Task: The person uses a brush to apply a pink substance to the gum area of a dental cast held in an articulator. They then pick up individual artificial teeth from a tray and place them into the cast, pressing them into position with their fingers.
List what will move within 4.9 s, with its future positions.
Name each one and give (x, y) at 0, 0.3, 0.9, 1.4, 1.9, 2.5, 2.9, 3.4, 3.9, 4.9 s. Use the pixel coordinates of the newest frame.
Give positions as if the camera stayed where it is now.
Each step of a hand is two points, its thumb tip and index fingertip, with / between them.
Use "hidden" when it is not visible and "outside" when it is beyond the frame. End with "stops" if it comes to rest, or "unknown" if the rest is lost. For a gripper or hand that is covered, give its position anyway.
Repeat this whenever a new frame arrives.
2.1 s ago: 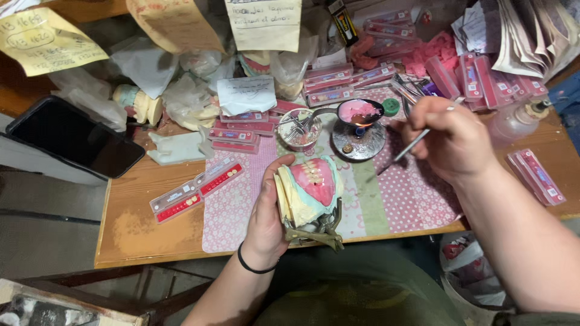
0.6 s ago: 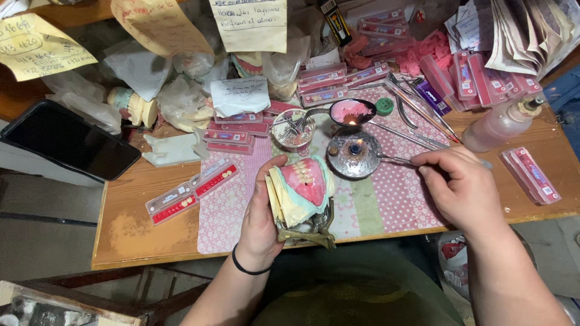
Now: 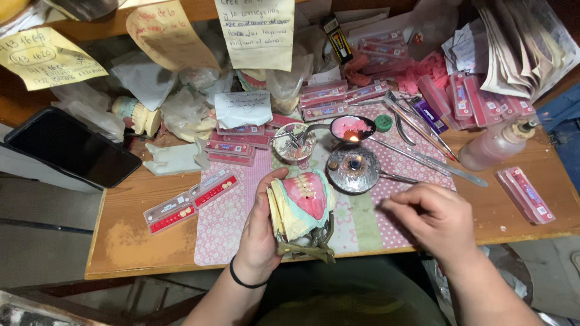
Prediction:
dental cast with pink wax dentures in a metal articulator: (303, 213) (304, 210) (304, 211) (305, 213) (290, 202) (269, 197) (284, 206) (290, 201) (290, 203) (278, 180)
left hand: (261, 195)/(284, 172) (262, 196)/(285, 172) (262, 196)/(285, 171) (263, 197)/(286, 173) (251, 217)/(265, 170) (287, 237)/(217, 181) (308, 237)/(248, 188) (281, 260)/(265, 183) (271, 189)/(285, 168) (279, 171)/(260, 136)
right hand: (382, 207)/(393, 204) (384, 206)/(395, 214) (384, 206)/(397, 215) (384, 208)/(398, 217) (388, 202)/(396, 211) (303, 254)/(307, 197) (292, 243)/(302, 181) (297, 238)/(306, 183) (297, 241)/(308, 183) (288, 239)/(303, 188)

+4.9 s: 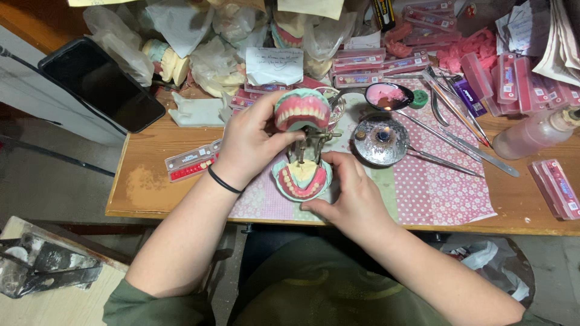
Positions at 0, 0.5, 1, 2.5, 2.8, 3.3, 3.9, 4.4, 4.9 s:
slim metal wax spatula: (444, 162) (444, 162) (444, 162) (438, 159) (440, 160) (436, 161) (427, 162) stops
left hand: (306, 135)/(292, 95) (305, 130)/(290, 78) (302, 128)/(289, 89) (299, 129)/(290, 92) (300, 129)/(292, 92) (300, 128)/(293, 91) (302, 126)/(296, 88) (299, 132)/(277, 79) (320, 211)/(297, 166)
right hand: (304, 206)/(326, 158) (365, 187)/(384, 164) (463, 165)/(448, 166) (439, 159)/(426, 152) (449, 152)/(431, 154) (439, 155)/(431, 151) (429, 160)/(424, 156) (436, 158)/(429, 152) (435, 162)/(428, 156)

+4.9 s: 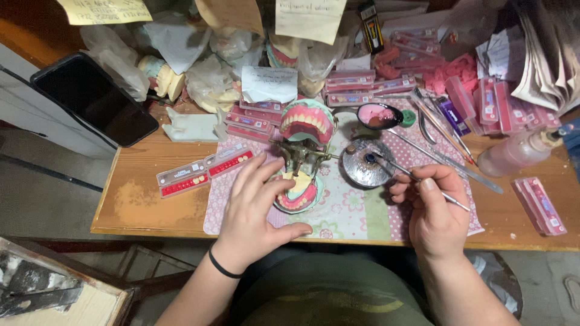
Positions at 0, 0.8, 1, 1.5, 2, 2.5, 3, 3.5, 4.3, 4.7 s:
slim metal wax spatula: (420, 181) (419, 185) (419, 181) (402, 207) (348, 234) (341, 229) (327, 223) (327, 220) (355, 224) (352, 223)
left hand: (314, 230)/(291, 184) (312, 227)/(295, 178) (310, 224)/(296, 182) (307, 217)/(294, 197) (311, 207)/(298, 195) (308, 206)/(296, 201) stops
right hand: (424, 181)/(417, 175) (424, 185)/(415, 179) (426, 183)/(416, 176) (401, 211)/(390, 195) (344, 233)/(335, 226) (341, 233)/(330, 227) (332, 242)/(322, 228) (332, 234)/(323, 226) (351, 217)/(341, 217) (347, 219)/(338, 217)

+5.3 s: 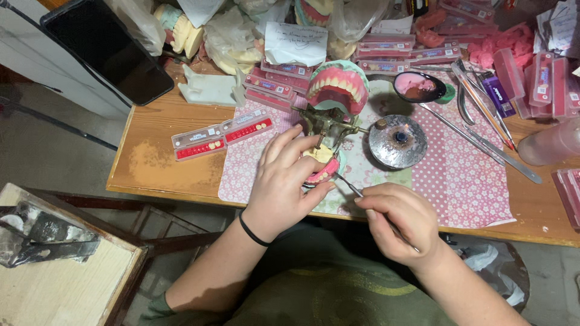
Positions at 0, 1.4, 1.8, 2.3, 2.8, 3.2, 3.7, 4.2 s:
slim metal wax spatula: (375, 209) (352, 199) (350, 199) (370, 209) (377, 209) (366, 208) (355, 197) (353, 195)
right hand: (371, 209)/(361, 203) (357, 217)/(346, 208) (352, 213)/(340, 207) (360, 206)/(346, 203) (371, 205)/(357, 207) (360, 211)/(349, 209) (359, 211)/(347, 209) (356, 209)/(344, 206)

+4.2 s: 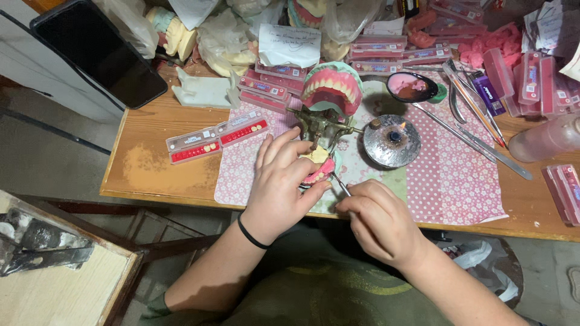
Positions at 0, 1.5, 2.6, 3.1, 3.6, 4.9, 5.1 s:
slim metal wax spatula: (349, 195) (363, 204) (345, 191) (351, 186) (388, 197) (475, 83) (460, 85)
right hand: (352, 209)/(340, 206) (361, 201)/(350, 199) (344, 210)/(335, 201) (356, 198)/(348, 191) (376, 209)/(366, 191) (431, 83)/(460, 79) (429, 83)/(448, 79)

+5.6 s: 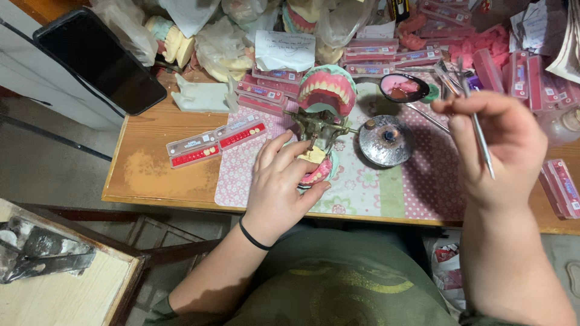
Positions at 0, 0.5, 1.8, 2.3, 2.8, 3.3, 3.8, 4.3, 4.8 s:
slim metal wax spatula: (475, 120) (455, 146) (441, 155) (443, 156) (442, 156) (441, 157) (443, 158) (441, 159) (386, 189)
left hand: (326, 182)/(315, 170) (329, 186)/(314, 168) (326, 136)/(287, 71) (330, 105)/(328, 76) (323, 95)/(318, 78) (322, 93)/(316, 77) (315, 89)/(310, 71) stops
right hand: (455, 117)/(461, 106) (433, 199)/(451, 126) (442, 152)/(429, 140) (443, 156)/(441, 149) (442, 158)/(439, 152) (447, 153)/(440, 151) (446, 155)/(439, 153) (444, 156)/(437, 152) (394, 203)/(377, 185)

